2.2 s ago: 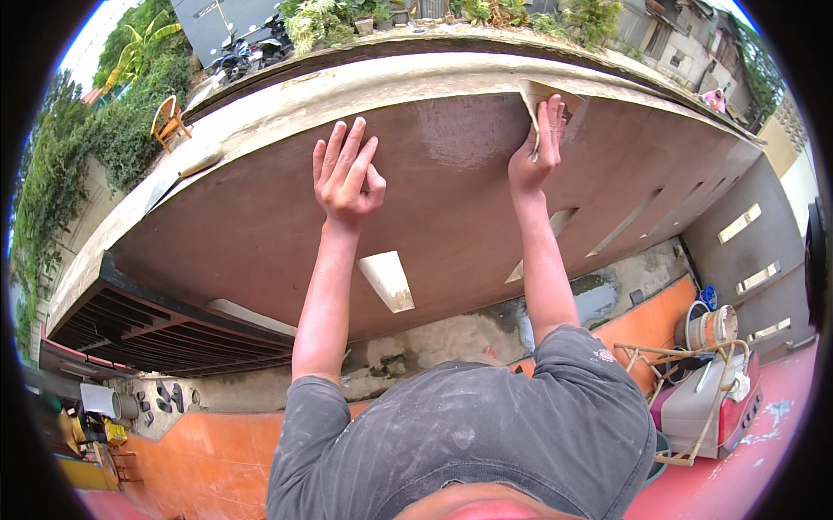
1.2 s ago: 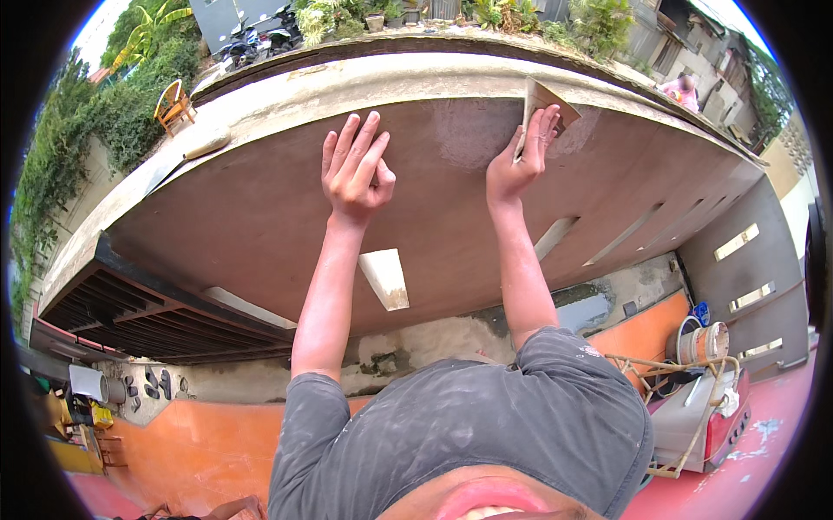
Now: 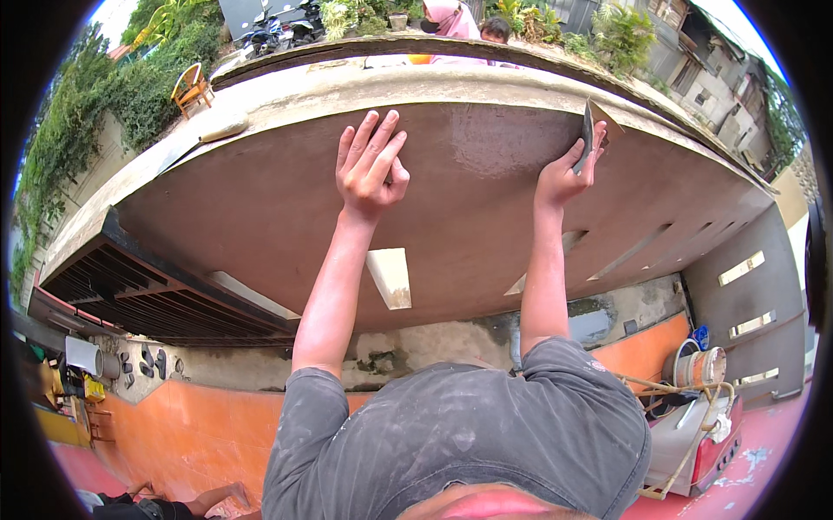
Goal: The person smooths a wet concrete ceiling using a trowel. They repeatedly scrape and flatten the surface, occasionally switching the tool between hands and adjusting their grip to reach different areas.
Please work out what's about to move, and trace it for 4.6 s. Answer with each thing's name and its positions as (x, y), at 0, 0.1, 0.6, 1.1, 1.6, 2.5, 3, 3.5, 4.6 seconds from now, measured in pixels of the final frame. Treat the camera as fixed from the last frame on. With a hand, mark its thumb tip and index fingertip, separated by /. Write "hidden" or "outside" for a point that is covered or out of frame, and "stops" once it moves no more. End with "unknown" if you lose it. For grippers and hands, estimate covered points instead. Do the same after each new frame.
sandpaper sheet, dark with a tan back: (591, 130) (567, 125) (513, 136) (480, 137) (460, 138) (477, 143) (535, 135) (579, 133) (478, 124)
right hand: (567, 140)/(577, 121) (540, 141)/(551, 119) (511, 149)/(517, 123) (491, 148)/(491, 124) (475, 149)/(471, 124) (490, 154)/(490, 130) (525, 149)/(534, 127) (541, 146)/(555, 125) (490, 137)/(493, 111)

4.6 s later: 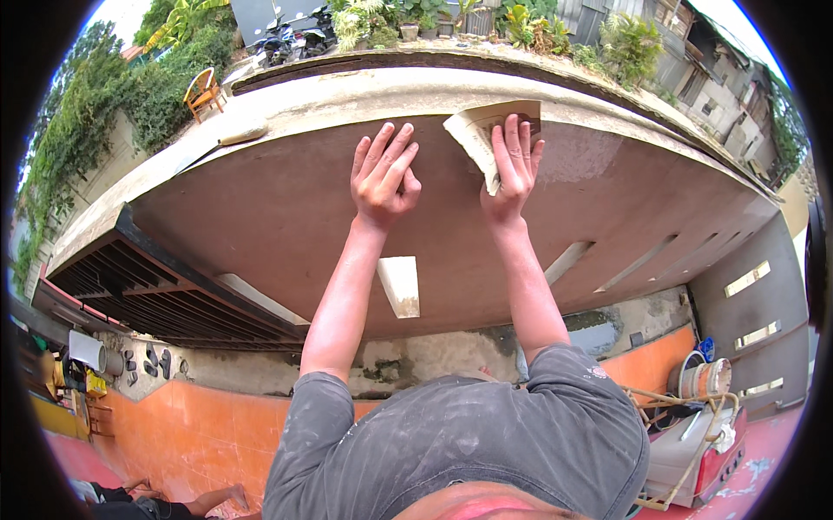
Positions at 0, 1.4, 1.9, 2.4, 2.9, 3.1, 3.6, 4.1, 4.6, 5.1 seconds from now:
sandpaper sheet, dark with a tan back: (489, 135) (584, 147) (559, 153) (484, 172) (473, 174) (586, 141) (578, 133) (477, 139) (484, 170) (513, 169)
right hand: (501, 149)/(504, 124) (553, 165)/(571, 143) (534, 171)/(549, 150) (502, 185)/(506, 162) (491, 182)/(491, 159) (551, 158)/(567, 135) (551, 151)/(566, 128) (487, 157)/(487, 132) (501, 180)/(501, 159) (524, 179)/(529, 158)

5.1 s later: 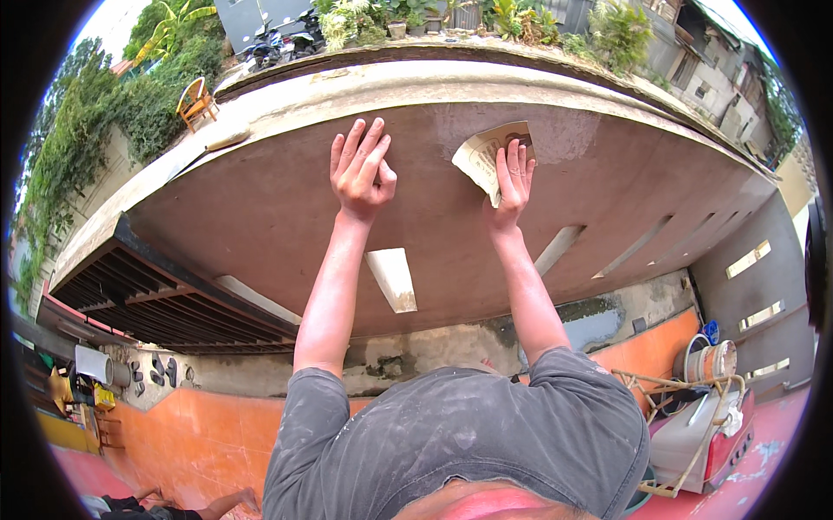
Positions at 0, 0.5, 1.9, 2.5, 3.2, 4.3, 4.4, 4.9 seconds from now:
sandpaper sheet, dark with a tan back: (492, 156) (483, 152) (467, 331) (135, 272) (156, 177) (134, 298) (137, 291) (140, 282)
left hand: (375, 160)/(386, 141) (372, 157)/(385, 140) (442, 321)/(440, 315) (152, 264)/(145, 254) (159, 175)/(163, 165) (145, 290)/(142, 288) (149, 287)/(145, 287) (153, 278)/(151, 282)
right hand: (504, 165)/(507, 144) (499, 163)/(498, 139) (529, 327)/(513, 319) (406, 232)/(403, 199) (437, 260)/(437, 235) (349, 271)/(344, 250) (355, 277)/(351, 258) (364, 290)/(361, 272)

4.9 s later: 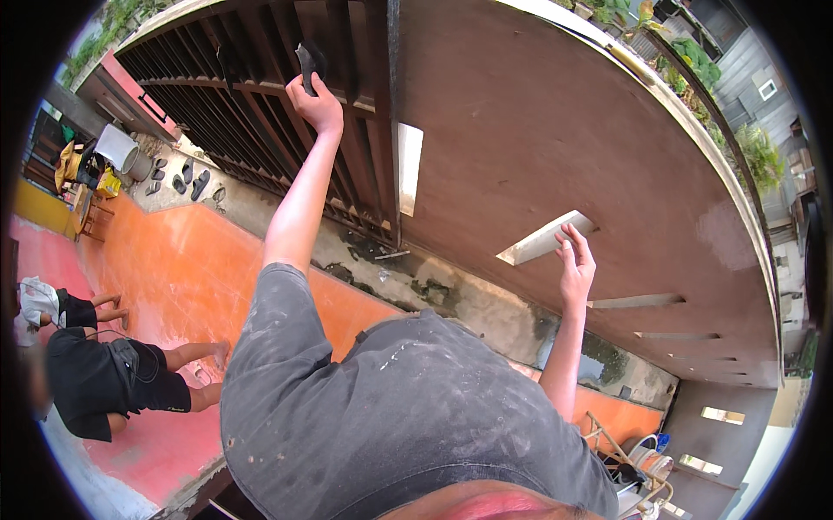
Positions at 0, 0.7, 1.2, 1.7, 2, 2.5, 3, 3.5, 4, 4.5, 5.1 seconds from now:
metal scraper with a wooden handle: (601, 42) (601, 42) (601, 42) (601, 42) (601, 42) (601, 42) (617, 65) (710, 213) (702, 244) (712, 267) (729, 276)
left hand: (314, 74)/(305, 76) (333, 72)/(321, 67) (337, 76)/(324, 68) (329, 95)/(315, 81) (370, 166)/(370, 150) (355, 216)/(359, 205) (374, 214)/(380, 205) (434, 225)/(444, 218) (527, 259)/(536, 251) (570, 272)/(578, 267) (640, 258)/(648, 256)
right hand: (567, 242)/(569, 224) (553, 231)/(556, 212) (553, 236)/(556, 216) (576, 214)/(581, 190) (668, 105)/(686, 74) (597, 58)/(601, 30) (642, 101)/(630, 72) (691, 207)/(694, 195) (693, 248)/(711, 217) (697, 265)/(714, 244) (709, 278)/(724, 258)

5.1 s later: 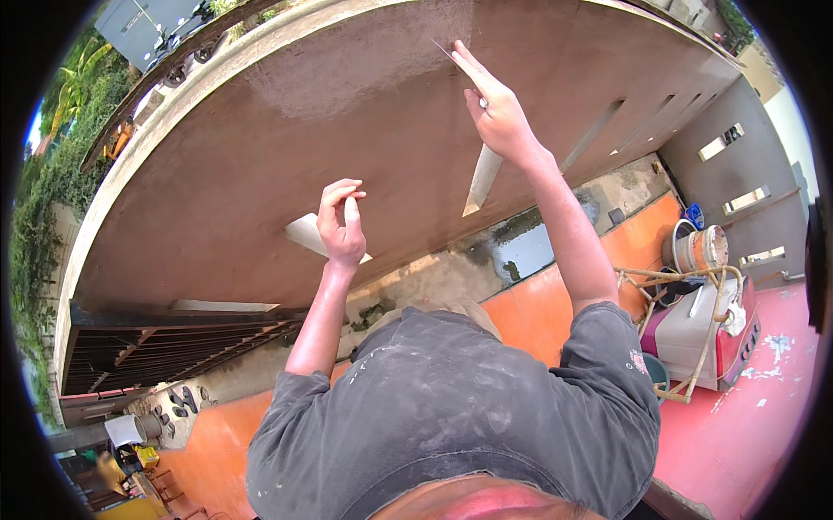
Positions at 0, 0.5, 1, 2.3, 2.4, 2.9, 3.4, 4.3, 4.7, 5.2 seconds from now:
metal scraper with a wooden handle: (459, 68) (500, 71) (490, 74) (506, 68) (517, 69) (522, 67) (516, 74) (514, 66) (515, 77) (520, 54)
left hand: (350, 199)/(354, 187) (413, 138)/(413, 114) (468, 173)/(467, 164) (518, 127)/(504, 120) (521, 130)/(508, 124) (480, 64)/(496, 74) (472, 53)/(487, 75) (472, 46)/(485, 67) (477, 55)/(488, 76) (477, 33)/(489, 56)
right hand: (469, 94)/(451, 54) (462, 103)/(440, 78) (466, 91)/(434, 94) (495, 96)/(503, 62) (491, 99)/(481, 85) (493, 94)/(492, 108) (483, 116)/(494, 129) (483, 110)/(500, 126) (486, 119)/(503, 136) (485, 101)/(501, 120)

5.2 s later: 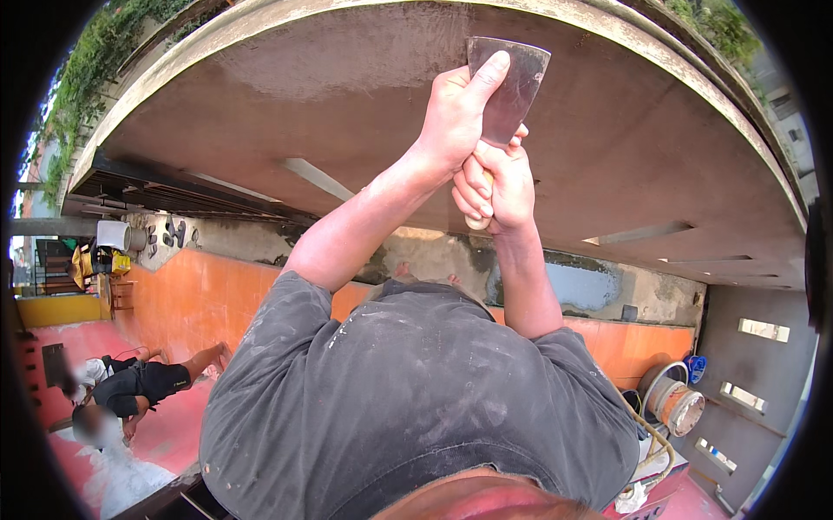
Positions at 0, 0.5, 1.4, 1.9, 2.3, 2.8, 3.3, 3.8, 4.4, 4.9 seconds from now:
metal scraper with a wooden handle: (498, 114) (503, 88) (429, 175) (334, 216) (304, 253) (344, 315) (347, 328) (326, 234) (327, 139) (315, 135)
left hand: (499, 58)/(514, 92) (505, 30)/(517, 72) (420, 156)/(444, 171) (328, 199)/(345, 211) (303, 239)/(314, 260) (350, 301)/(358, 322) (345, 308)/(361, 332) (317, 208)/(337, 231) (319, 97)/(338, 132) (303, 96)/(323, 138)
right hand: (477, 143)/(477, 175) (476, 122)/(482, 156) (428, 201)/(424, 201) (334, 236)/(334, 225) (300, 272)/(305, 282) (337, 330)/(340, 351) (346, 343)/(345, 347) (324, 258)/(328, 257) (322, 160)/(321, 149) (312, 161)/(314, 179)

